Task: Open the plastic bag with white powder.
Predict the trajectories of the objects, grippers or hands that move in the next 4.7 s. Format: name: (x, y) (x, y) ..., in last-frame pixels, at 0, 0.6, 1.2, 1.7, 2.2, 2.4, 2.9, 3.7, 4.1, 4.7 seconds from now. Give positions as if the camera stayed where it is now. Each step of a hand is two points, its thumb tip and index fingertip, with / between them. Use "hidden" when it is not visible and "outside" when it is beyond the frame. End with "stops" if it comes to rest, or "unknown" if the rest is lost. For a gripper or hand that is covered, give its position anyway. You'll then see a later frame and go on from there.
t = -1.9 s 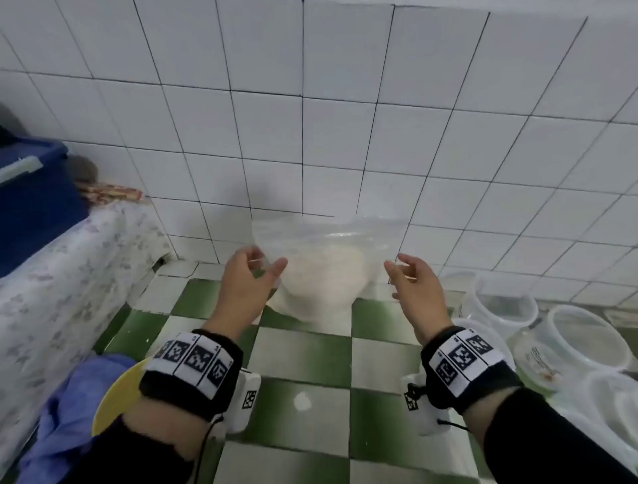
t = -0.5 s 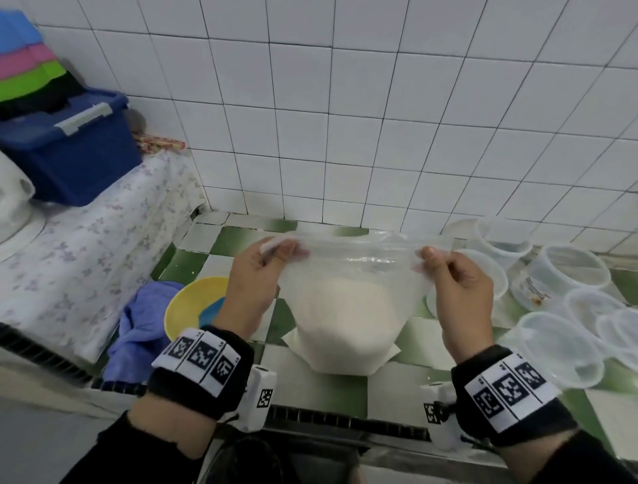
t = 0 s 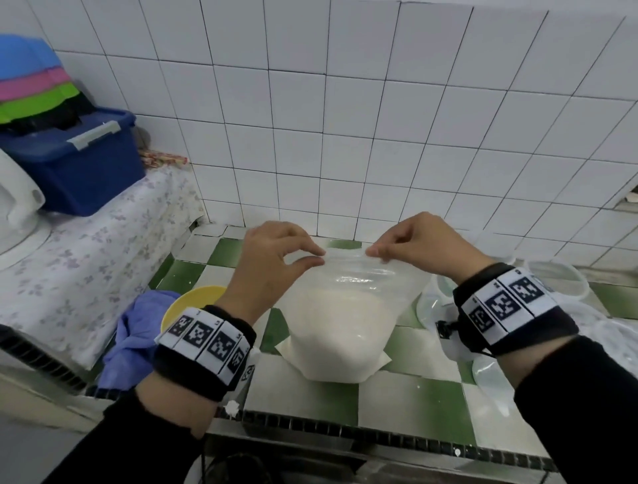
left hand: (327, 261)/(324, 254) (329, 259)/(323, 256) (303, 331)/(305, 325) (364, 314)/(361, 298) (336, 246)/(335, 250) (316, 265)/(325, 259) (299, 274)/(312, 257) (283, 272)/(284, 254) (293, 276)/(296, 276) (292, 266)/(303, 281)
right hand: (365, 254)/(375, 259) (355, 269)/(365, 274) (374, 223)/(381, 235) (381, 240)/(394, 253) (395, 233)/(391, 232) (401, 276)/(379, 268) (415, 304)/(379, 274) (414, 284)/(414, 260) (408, 291)/(400, 274) (393, 270)/(399, 276)

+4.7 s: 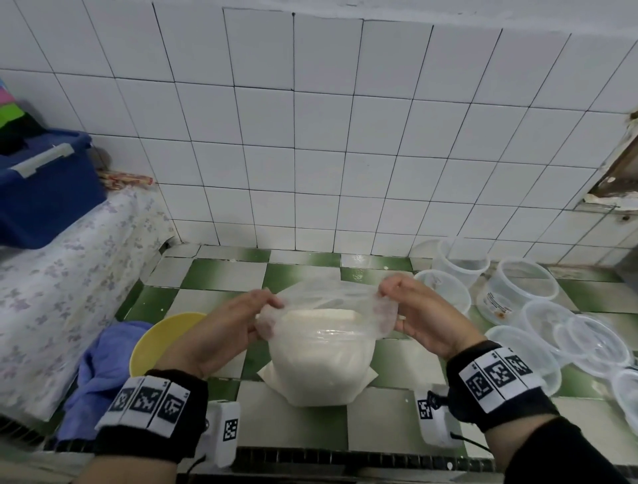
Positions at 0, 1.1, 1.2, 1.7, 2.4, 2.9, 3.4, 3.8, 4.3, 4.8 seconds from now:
left hand: (270, 292)/(283, 306) (269, 308)/(271, 299) (270, 320)/(281, 314) (263, 325)/(274, 296) (259, 320)/(269, 326) (244, 310)/(269, 312) (248, 311)/(270, 319) (289, 331)/(295, 337) (278, 317)/(294, 306) (267, 328)/(266, 343)
right hand: (375, 289)/(381, 294) (377, 305)/(371, 292) (379, 314)/(365, 309) (383, 326)/(385, 307) (395, 317)/(391, 309) (398, 308)/(390, 299) (379, 326)/(378, 300) (366, 324)/(359, 330) (376, 322)/(370, 292) (382, 322)/(390, 315)

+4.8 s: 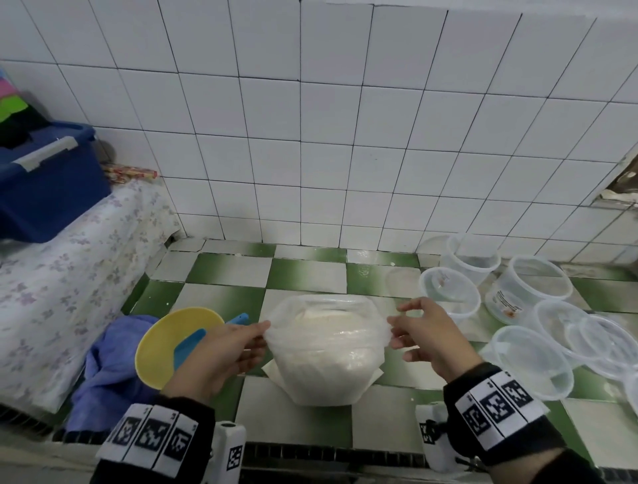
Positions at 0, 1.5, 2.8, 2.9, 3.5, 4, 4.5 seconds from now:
left hand: (271, 326)/(270, 340) (269, 332)/(257, 301) (265, 323)/(284, 328) (273, 316)/(288, 325) (275, 321)/(279, 312) (267, 305)/(294, 301) (266, 323)/(284, 325)
right hand: (389, 321)/(396, 314) (389, 350)/(394, 315) (380, 320)/(374, 319) (378, 309)/(372, 313) (379, 316)/(389, 307) (379, 299)/(353, 303) (384, 316)/(369, 312)

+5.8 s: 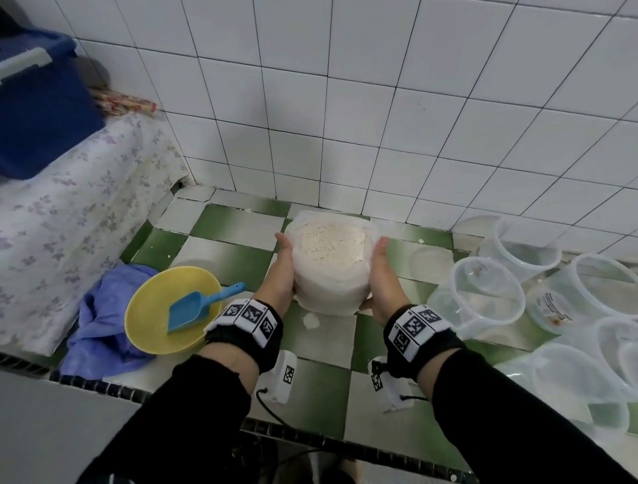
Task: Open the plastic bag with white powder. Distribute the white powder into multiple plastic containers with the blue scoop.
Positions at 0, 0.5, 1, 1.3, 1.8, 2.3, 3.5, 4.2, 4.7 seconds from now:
clear round plastic container: (477, 297) (477, 297) (477, 297) (469, 300) (372, 363) (322, 350) (316, 342) stops
yellow plastic bowl: (173, 309) (173, 309) (173, 309) (173, 309) (173, 309) (173, 309) (186, 301) (236, 238) (259, 204)
blue plastic scoop: (196, 306) (196, 306) (196, 306) (196, 306) (196, 306) (196, 306) (200, 306) (253, 238) (271, 237)
left hand: (280, 227)/(308, 240) (284, 244)/(292, 251) (320, 288)/(298, 266) (321, 302)/(293, 287) (310, 339)/(311, 320) (288, 336)/(290, 315) (150, 322)/(153, 301) (227, 271)/(208, 253) (250, 233)/(245, 212)
right hand: (388, 237)/(359, 245) (419, 268)/(399, 271) (500, 320)/(530, 323) (494, 330)/(501, 306) (417, 363)/(398, 335) (363, 334)/(355, 313) (218, 296)/(224, 299) (289, 237)/(282, 240) (308, 231)/(300, 238)

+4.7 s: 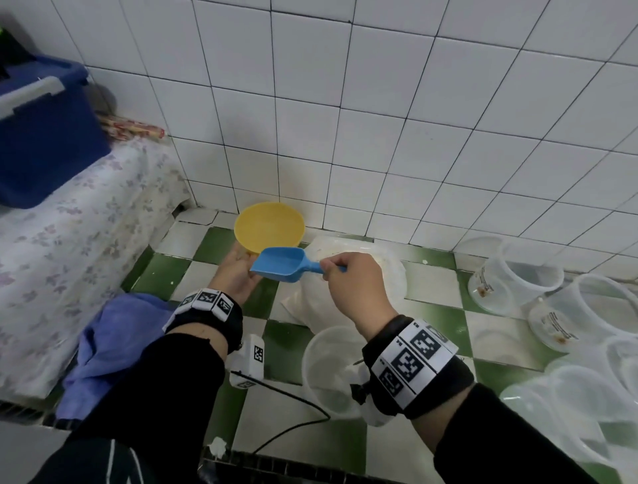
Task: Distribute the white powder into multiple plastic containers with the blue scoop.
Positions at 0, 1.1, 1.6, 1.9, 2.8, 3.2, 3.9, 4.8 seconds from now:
clear round plastic container: (334, 369) (334, 369) (353, 378) (353, 366) (354, 371) (356, 379) (351, 372) (351, 370)
yellow plastic bowl: (269, 229) (281, 234) stops
blue plastic scoop: (286, 264) (368, 263) (385, 272) (369, 277) (383, 302) (372, 350) (361, 357) (384, 275)
left hand: (261, 259)/(254, 237) (308, 305)/(312, 302) (374, 396)/(317, 329) (386, 405)/(320, 326) (382, 403)/(320, 337) (391, 411)/(321, 337) (316, 362)/(324, 346) (319, 360)/(327, 353)
right hand: (328, 259)/(319, 266) (414, 255)/(401, 261) (417, 256)/(403, 257) (388, 271)/(381, 272) (420, 286)/(415, 290) (398, 333)/(395, 341) (392, 348)/(381, 343) (421, 273)/(404, 265)

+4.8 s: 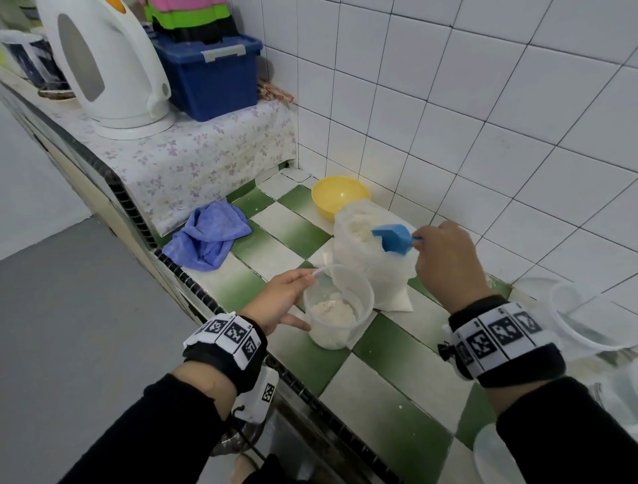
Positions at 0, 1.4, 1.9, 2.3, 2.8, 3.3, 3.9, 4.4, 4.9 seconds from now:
blue plastic scoop: (395, 239) (377, 256) (361, 294) (349, 303) (366, 265) (402, 235) (383, 244) (387, 236) (366, 284)
right hand: (427, 247)/(417, 239) (421, 255)/(412, 262) (383, 289)/(377, 291) (384, 303)/(370, 293) (409, 261)/(400, 267) (431, 248)/(424, 240) (405, 247)/(400, 260) (423, 238)/(414, 245) (405, 273)/(398, 284)

